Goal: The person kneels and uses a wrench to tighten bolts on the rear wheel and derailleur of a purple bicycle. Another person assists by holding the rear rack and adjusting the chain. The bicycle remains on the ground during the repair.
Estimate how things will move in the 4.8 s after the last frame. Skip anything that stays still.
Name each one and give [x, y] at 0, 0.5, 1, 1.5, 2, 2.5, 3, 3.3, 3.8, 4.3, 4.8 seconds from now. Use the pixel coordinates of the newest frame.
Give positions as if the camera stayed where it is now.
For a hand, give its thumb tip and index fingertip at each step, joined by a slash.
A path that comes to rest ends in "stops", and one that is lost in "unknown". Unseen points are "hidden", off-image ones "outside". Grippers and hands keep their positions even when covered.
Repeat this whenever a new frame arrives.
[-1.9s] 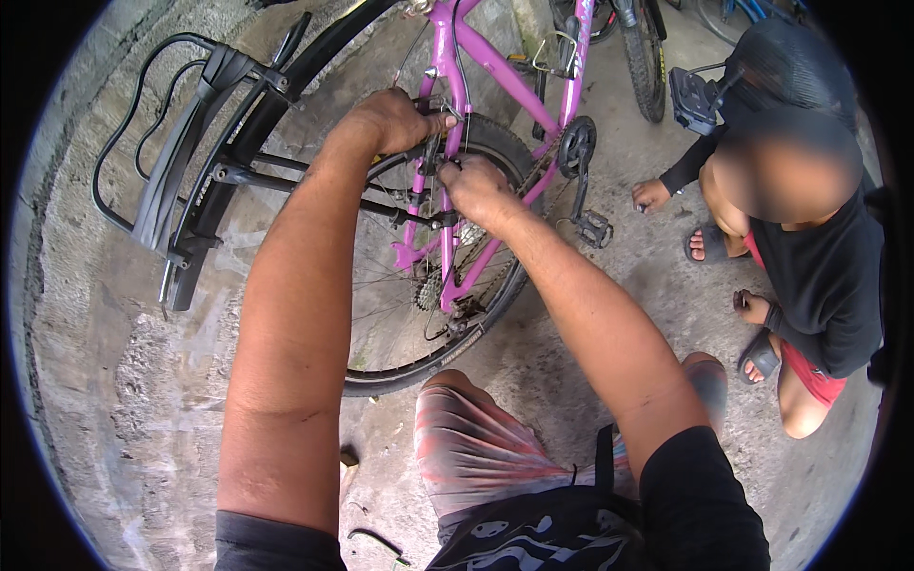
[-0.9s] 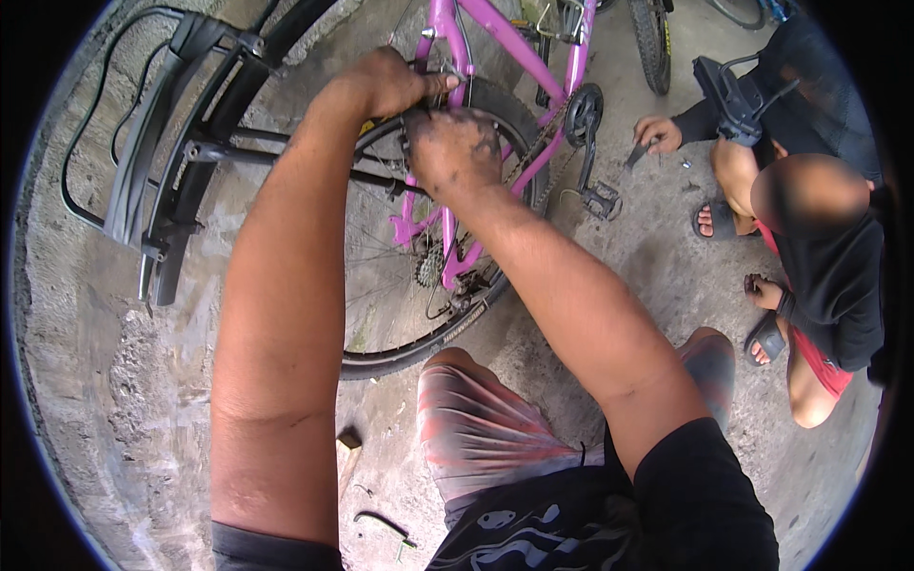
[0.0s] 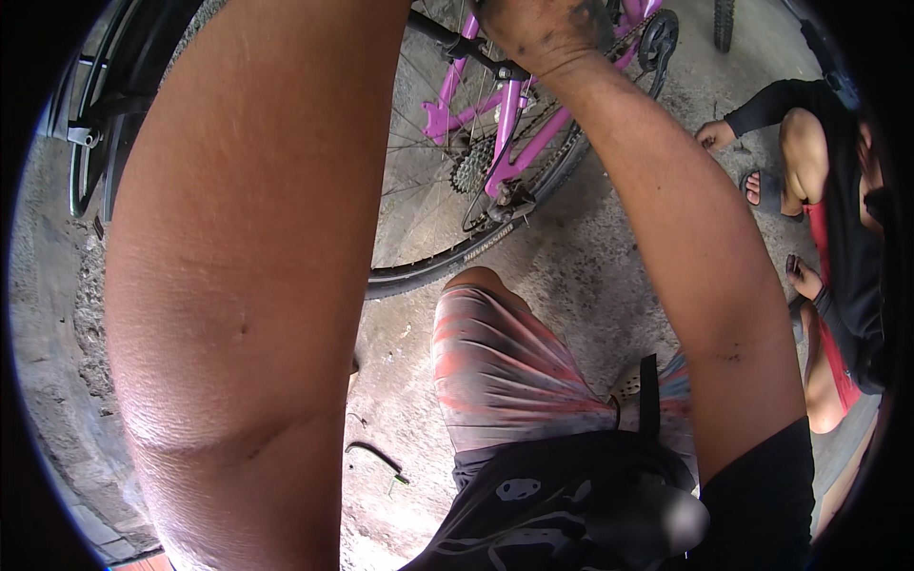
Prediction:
small socket wrench: hidden [570, 42] [561, 75] [524, 3] [528, 8] [522, 1] [525, 12] [527, 13] [531, 12] [517, 16] [524, 12]
right hand: outside [550, 39]/[568, 21] [551, 80]/[554, 81] [528, 17]/outside [541, 25]/outside [545, 26]/outside [517, 8]/[527, 17] [523, 16]/[527, 18] [538, 24]/[543, 10] [515, 18]/[527, 14] [507, 10]/[522, 18]

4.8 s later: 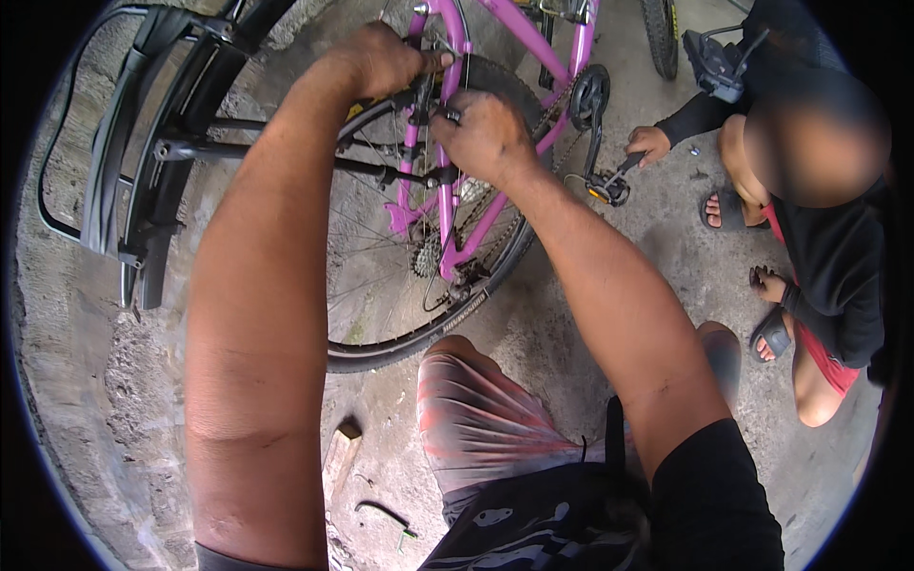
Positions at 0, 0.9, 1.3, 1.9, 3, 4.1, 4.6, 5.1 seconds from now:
small socket wrench: [450, 116] [455, 120] [448, 101] [452, 115] [489, 95] [567, 164] hidden hidden
purple bicycle with rear rack: [461, 69] [461, 69] [461, 69] [461, 69] [461, 69] [461, 69] [474, 12] [449, 6]
left hand: [459, 64]/[390, 75] [458, 65]/[400, 66] [458, 62]/[392, 69] [442, 61]/[390, 56] [453, 62]/[405, 67] [505, 286]/[479, 222] [292, 249]/[272, 232] [283, 191]/[268, 176]
right hand: [434, 120]/[451, 120] [463, 136]/[464, 112] [465, 120]/[463, 107] [444, 120]/[461, 113] [476, 107]/[492, 98] [541, 170]/[549, 147] [448, 57]/[481, 53] [453, 49]/[488, 56]

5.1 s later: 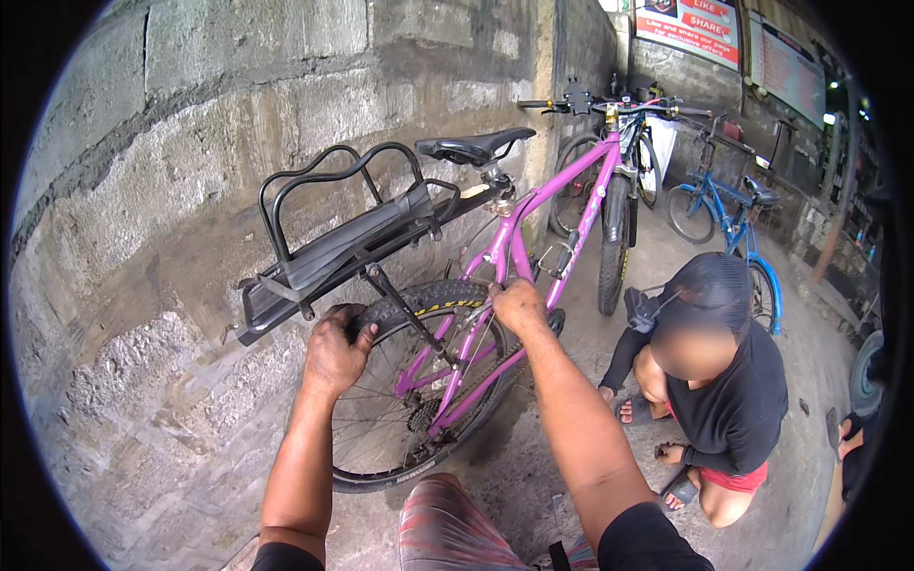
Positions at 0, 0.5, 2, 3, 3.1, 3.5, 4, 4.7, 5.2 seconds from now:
purple bicycle with rear rack: [503, 260] [505, 254] [506, 260] [492, 289] stops
right hand: [491, 285]/[505, 294] [484, 283]/[499, 293] [478, 280]/[494, 283] [500, 281]/[502, 277] [505, 282]/[506, 281] [511, 291]/[513, 299] [504, 295]/[502, 293] [496, 286]/[499, 296] [497, 283]/[502, 292]

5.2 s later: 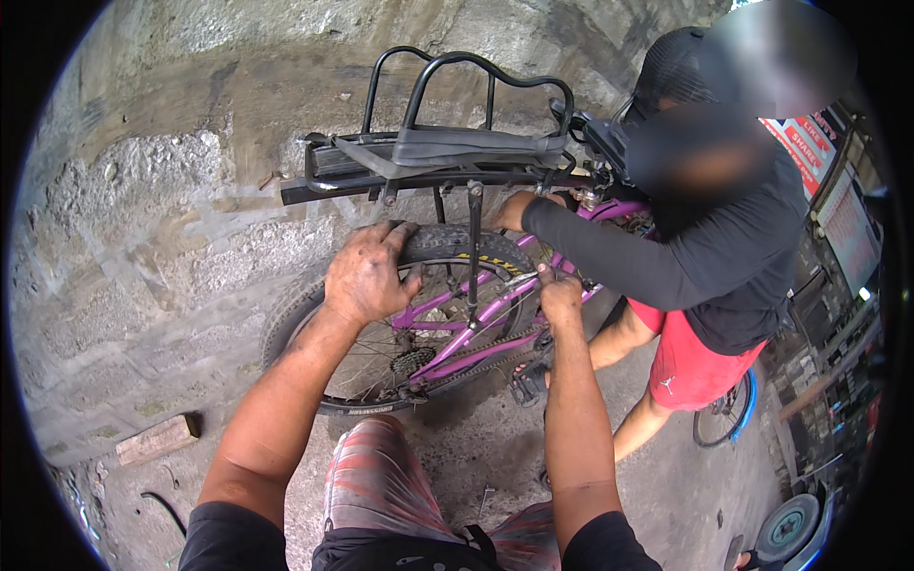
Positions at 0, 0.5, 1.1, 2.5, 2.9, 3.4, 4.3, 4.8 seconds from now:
left hand: [415, 269]/[408, 224] [412, 267]/[401, 224] [413, 256]/[404, 219] [407, 267]/[399, 225] [407, 263]/[404, 223] [405, 251]/[400, 211] stops
right hand: [541, 265]/[539, 275] [538, 263]/[544, 274] [541, 257]/[538, 273] [538, 260]/[538, 277] [538, 257]/[537, 278] [538, 251]/[553, 264] [535, 255]/[547, 265] [531, 250]/[544, 263]

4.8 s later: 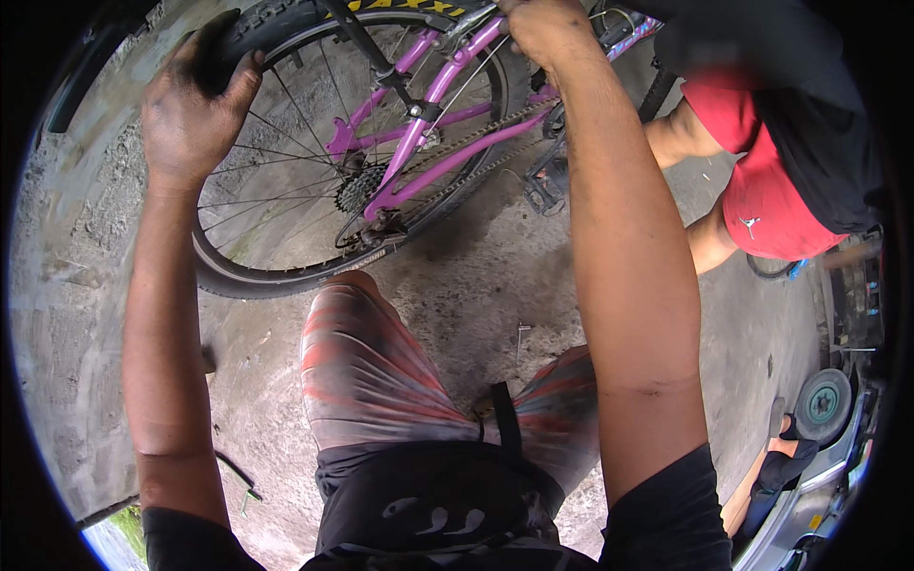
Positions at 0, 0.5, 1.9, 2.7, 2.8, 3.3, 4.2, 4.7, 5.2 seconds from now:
left hand: [259, 52]/[231, 15] [264, 52]/[240, 12] [264, 74]/[243, 25] [263, 73]/[240, 27] [265, 73]/[242, 26] [266, 77]/[245, 26] [264, 78]/[239, 26] [267, 79]/[243, 23] [248, 76]/[227, 29]
right hand: outside/[526, 12] outside [511, 33]/[527, 17] [511, 28]/[528, 15] [513, 31]/[529, 16] [508, 27]/[529, 15] [510, 23]/[529, 12] [509, 21]/[534, 11] [533, 179]/[537, 180]

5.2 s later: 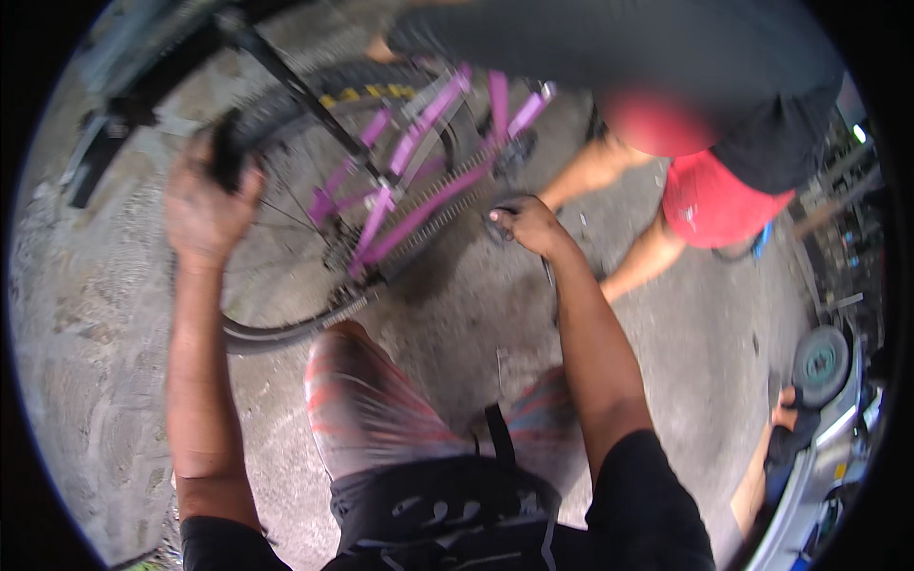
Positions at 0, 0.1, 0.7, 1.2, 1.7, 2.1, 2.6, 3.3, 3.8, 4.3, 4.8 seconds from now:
small socket wrench: [500, 216] [509, 271] hidden hidden hidden hidden hidden [448, 106] [469, 96] [458, 96] hidden
silver hex key: [498, 363] [498, 363] [489, 364] [483, 366] hidden hidden hidden hidden hidden [354, 27] [385, 21]
left hand: [243, 157]/[221, 115] [233, 154]/[212, 115] [238, 156]/[219, 112] [245, 164]/[223, 115] [255, 160]/[233, 111] [259, 158]/[237, 109] [262, 161]/[237, 110] [463, 98]/[441, 93] [477, 98]/[456, 89] [465, 103]/[454, 102] [456, 108]/[450, 109]
right hand: [488, 219]/[492, 219] [502, 282]/[509, 284] [490, 366]/[496, 356] [490, 343]/[493, 340] [514, 83]/[520, 69] [479, 71]/[482, 53] [478, 60]/[470, 47] [514, 81]/[507, 71] [493, 63]/[490, 51] [461, 71]/[463, 58] [457, 91]/[459, 80]

